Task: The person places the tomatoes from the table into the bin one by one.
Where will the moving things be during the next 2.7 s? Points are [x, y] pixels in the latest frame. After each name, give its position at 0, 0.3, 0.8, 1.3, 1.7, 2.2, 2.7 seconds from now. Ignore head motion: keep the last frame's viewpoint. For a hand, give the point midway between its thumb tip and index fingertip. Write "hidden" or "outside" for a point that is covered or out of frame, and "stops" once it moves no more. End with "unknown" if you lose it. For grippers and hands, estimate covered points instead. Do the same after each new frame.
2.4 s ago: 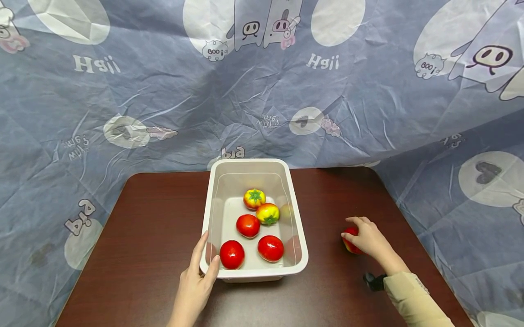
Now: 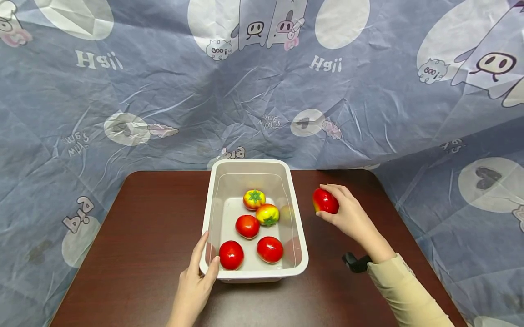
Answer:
red tomato: [325, 202] [313, 193] [291, 196] [281, 204] [266, 217] [271, 233] [271, 233]
right hand: [326, 200] [314, 191] [292, 195] [280, 205] [279, 208] [282, 209] [290, 220]

